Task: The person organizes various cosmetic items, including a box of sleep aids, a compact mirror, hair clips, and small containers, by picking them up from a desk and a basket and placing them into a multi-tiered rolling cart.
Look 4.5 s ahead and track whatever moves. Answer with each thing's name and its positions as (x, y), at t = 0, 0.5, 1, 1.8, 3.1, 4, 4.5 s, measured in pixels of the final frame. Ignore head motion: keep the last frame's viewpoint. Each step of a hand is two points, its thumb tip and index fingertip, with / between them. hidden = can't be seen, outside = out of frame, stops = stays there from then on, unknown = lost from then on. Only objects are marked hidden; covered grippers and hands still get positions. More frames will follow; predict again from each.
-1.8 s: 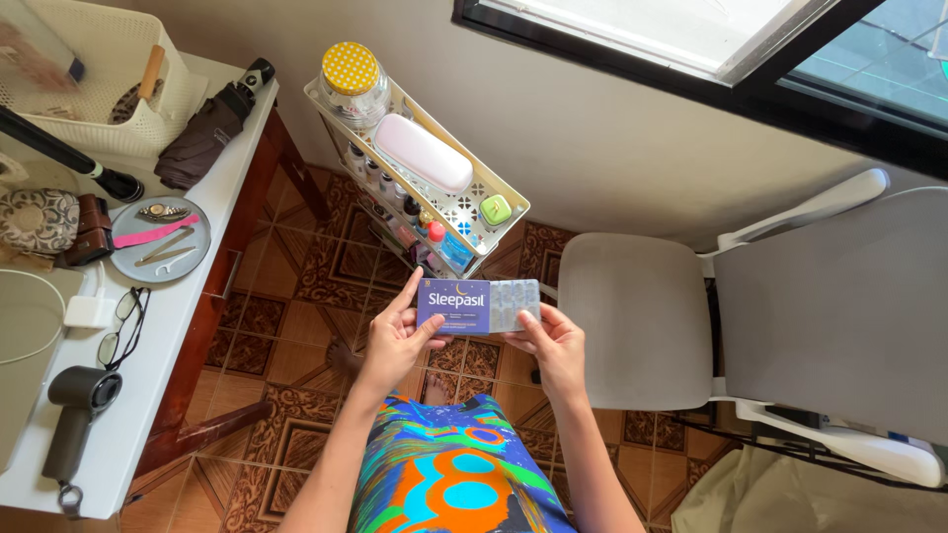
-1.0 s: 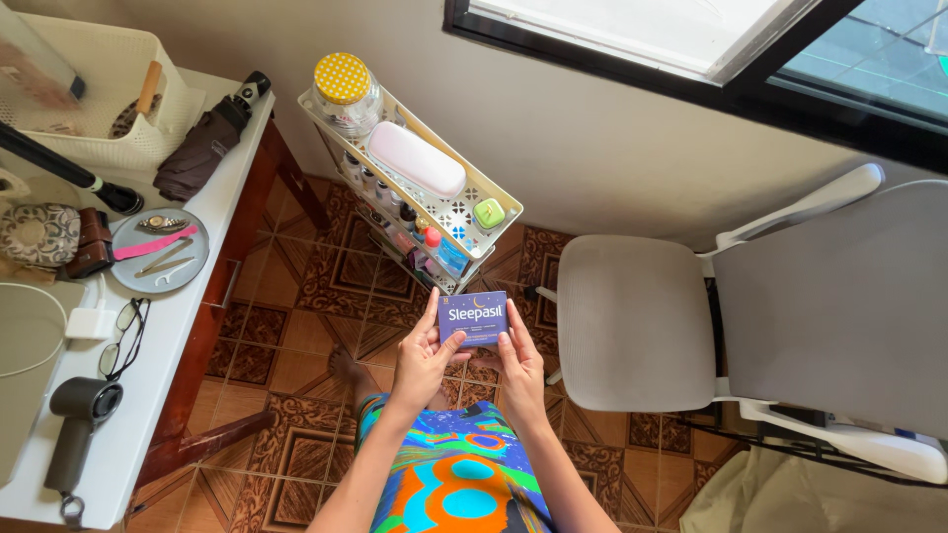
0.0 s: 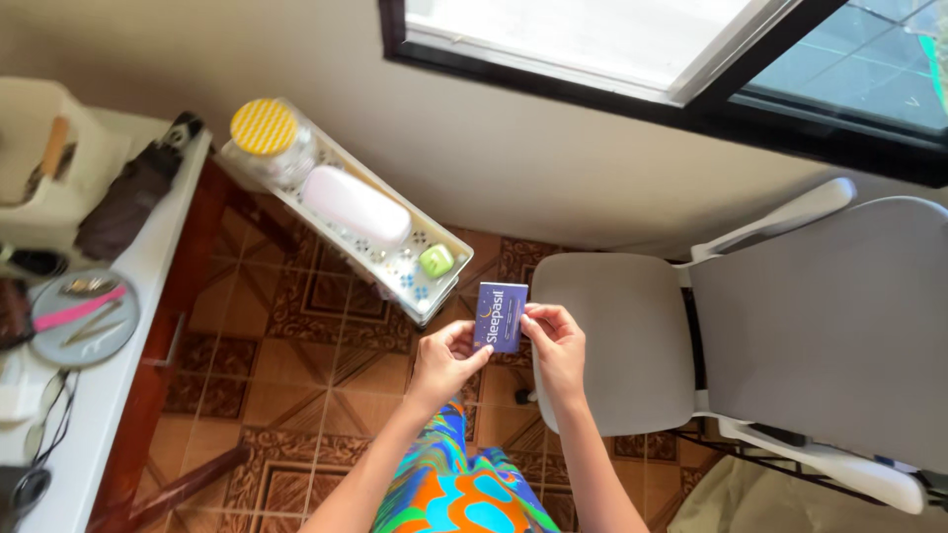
purple Sleepasil box: (501, 317) (494, 245) (457, 204) (451, 199) hidden hidden hidden
left hand: (490, 348)/(485, 330) (494, 280)/(484, 275) (473, 231)/(463, 221) (473, 206)/(467, 210) (481, 308)/(472, 311) (464, 291)/(455, 292) (485, 308)/(471, 306)
right hand: (526, 319)/(528, 314) (498, 257)/(516, 207) (463, 195)/(450, 166) (451, 178)/(429, 176) (363, 282)/(360, 288) (379, 265)/(373, 269) (455, 241)/(450, 247)

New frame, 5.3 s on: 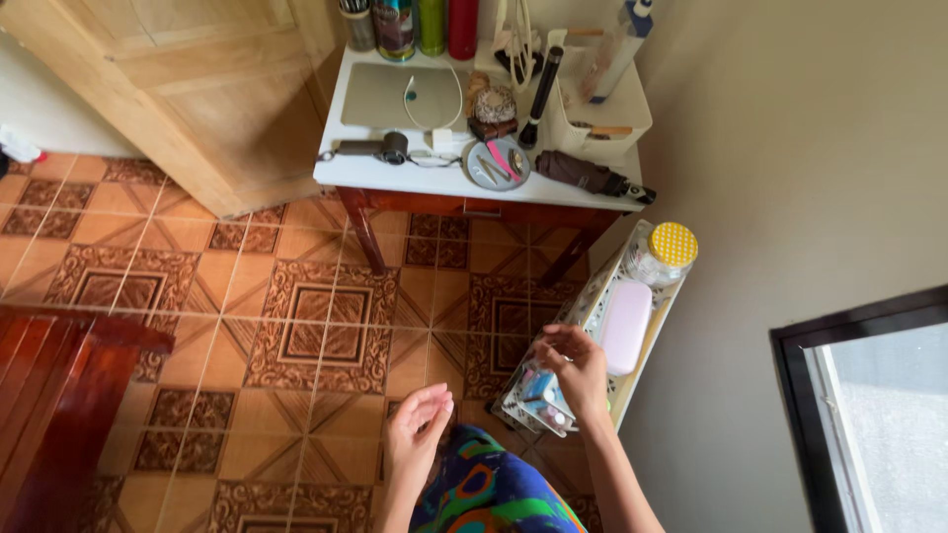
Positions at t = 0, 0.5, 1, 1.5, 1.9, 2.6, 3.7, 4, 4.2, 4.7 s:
crumpled white stained wipes: hidden (500, 49) (500, 49) (500, 49) (500, 49) (500, 49) (505, 97) (511, 90) (511, 84) (506, 98)
left hand: (449, 405)/(444, 389) (428, 330)/(423, 316) (409, 207)/(408, 198) (425, 141)/(429, 138) (458, 104)/(463, 101) (499, 35)/(497, 40) (497, 33)/(498, 41) (494, 31)/(495, 38) (493, 32)/(494, 39) (493, 44)/(494, 53)
right hand: (542, 344)/(545, 330) (480, 253)/(485, 242) (483, 160)/(489, 155) (487, 140)/(496, 142) (527, 129)/(533, 133) (519, 69)/(520, 66) (506, 88)/(505, 89) (522, 94)/(514, 88) (524, 89)/(513, 81) (523, 104)/(506, 88)

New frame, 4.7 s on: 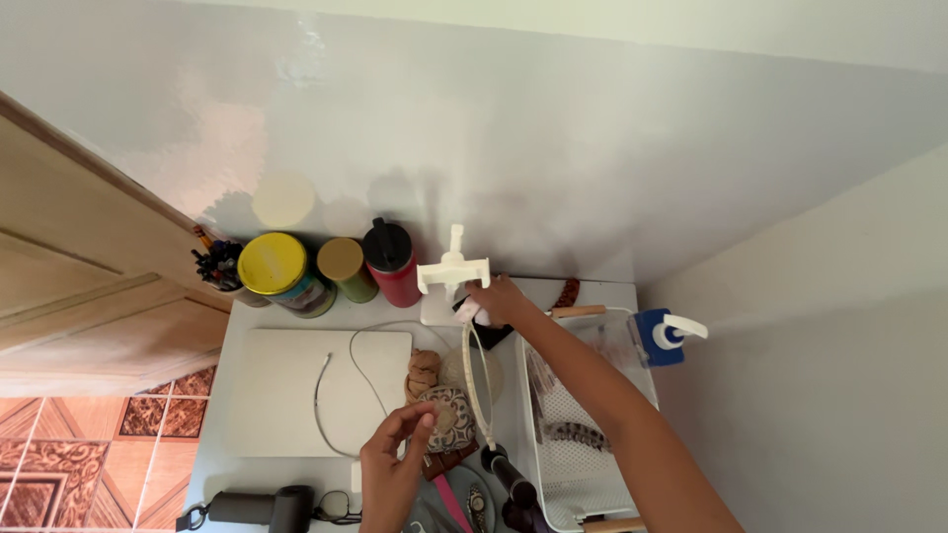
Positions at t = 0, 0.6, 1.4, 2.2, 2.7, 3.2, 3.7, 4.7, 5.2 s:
crumpled white stained wipes: (471, 311) (471, 308) (554, 349) outside (354, 512) (396, 453) (414, 430) (394, 485) (394, 485)
left hand: (428, 416)/(431, 408) (427, 419)/(430, 411) (438, 429)/(444, 415) outside/(391, 531) (342, 503)/(345, 474) (365, 452)/(371, 426) (402, 435)/(407, 419) (398, 366)/(406, 360) (425, 341)/(426, 330)
right hand: (497, 315)/(471, 287) (483, 310)/(469, 287) (534, 371)/(557, 323) outside (347, 522)/(376, 489) (437, 449)/(449, 436) (415, 448)/(431, 450) (507, 330)/(517, 310) (490, 300)/(510, 288)

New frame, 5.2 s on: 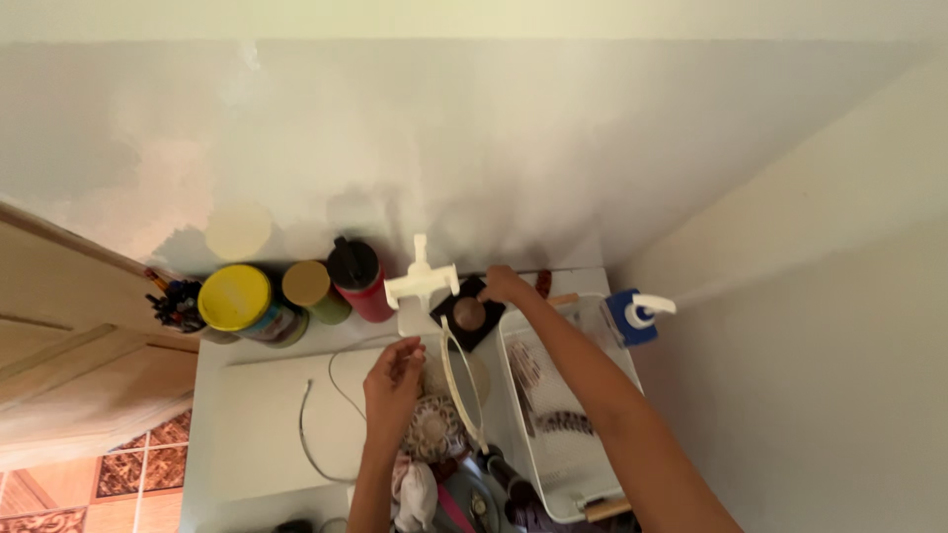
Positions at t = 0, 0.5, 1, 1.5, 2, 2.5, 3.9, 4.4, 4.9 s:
black makeup compact package with round window: (470, 312) (471, 316) (479, 298) (509, 338) outside outside outside outside outside
left hand: (417, 354)/(416, 342) (419, 346)/(418, 338) (423, 345)/(425, 336) (433, 361)/(436, 348) outside/(519, 471) outside outside outside outside
right hand: (476, 304)/(493, 288) (476, 300)/(487, 296) (490, 281)/(494, 274) (531, 278)/(534, 274) (571, 519)/(567, 478) outside outside outside outside

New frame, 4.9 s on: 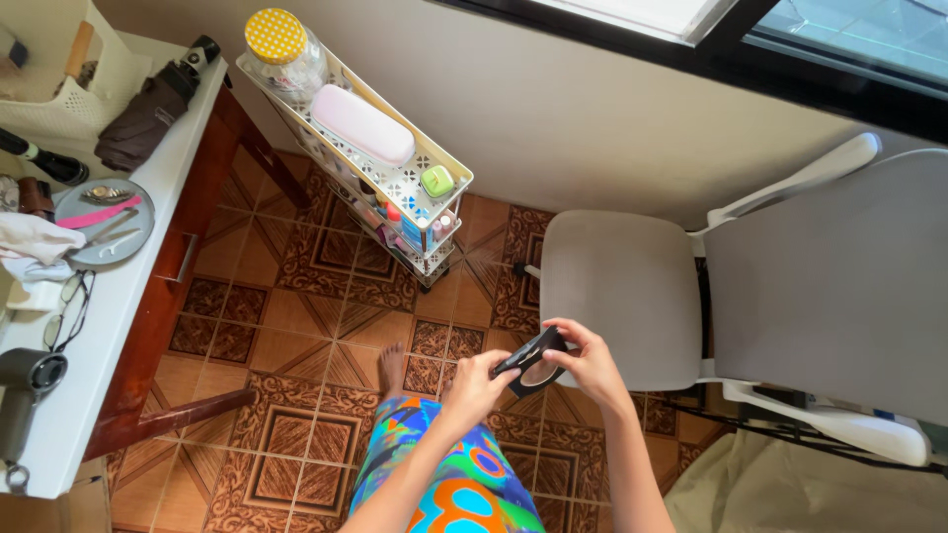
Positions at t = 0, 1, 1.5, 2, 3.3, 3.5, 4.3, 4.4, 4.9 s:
black makeup compact package with round window: (533, 363) (252, 421) (314, 464) (535, 417) (446, 301) (447, 291) (466, 279) stops
left hand: (515, 370)/(512, 359) (364, 399)/(367, 388) (401, 403)/(399, 387) (469, 375)/(464, 366) (429, 302)/(424, 294) (427, 287)/(426, 282) (445, 281)/(451, 267) (447, 278)/(453, 264) (443, 284)/(450, 271)
right hand: (544, 355)/(543, 325) (415, 396)/(424, 380) (437, 390)/(446, 367) (497, 359)/(498, 335) (481, 286)/(478, 271) (490, 268)/(486, 254) (487, 258)/(480, 248) stops

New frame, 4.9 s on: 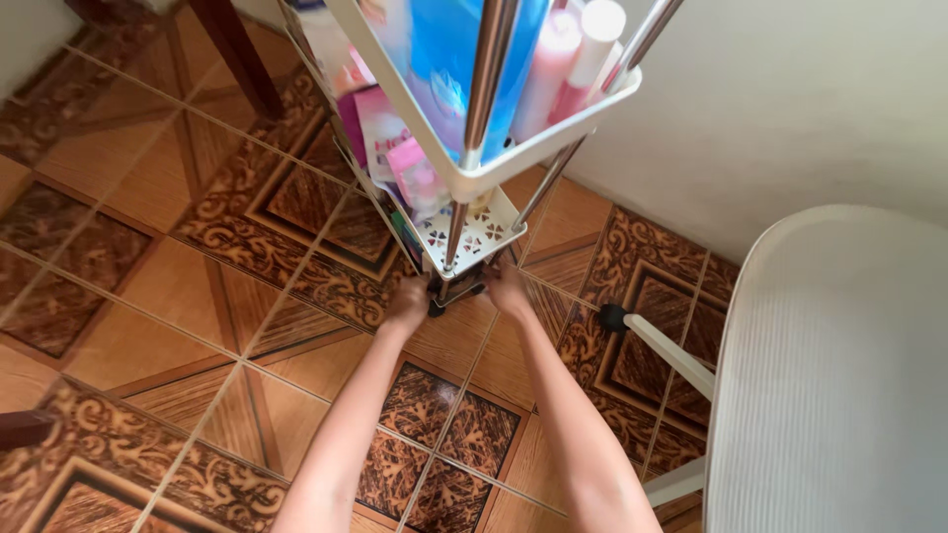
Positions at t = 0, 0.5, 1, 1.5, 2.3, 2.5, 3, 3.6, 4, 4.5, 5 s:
black makeup compact package with round window: (458, 283) (7, 234) (7, 234) (7, 234) (7, 234) (7, 234) hidden hidden hidden hidden hidden
left hand: (412, 295)/(430, 276) (422, 321)/(408, 295) (320, 438)/(274, 389) unknown
right hand: (492, 272)/(489, 246) (468, 293)/(474, 273) (473, 326)/(479, 291) unknown

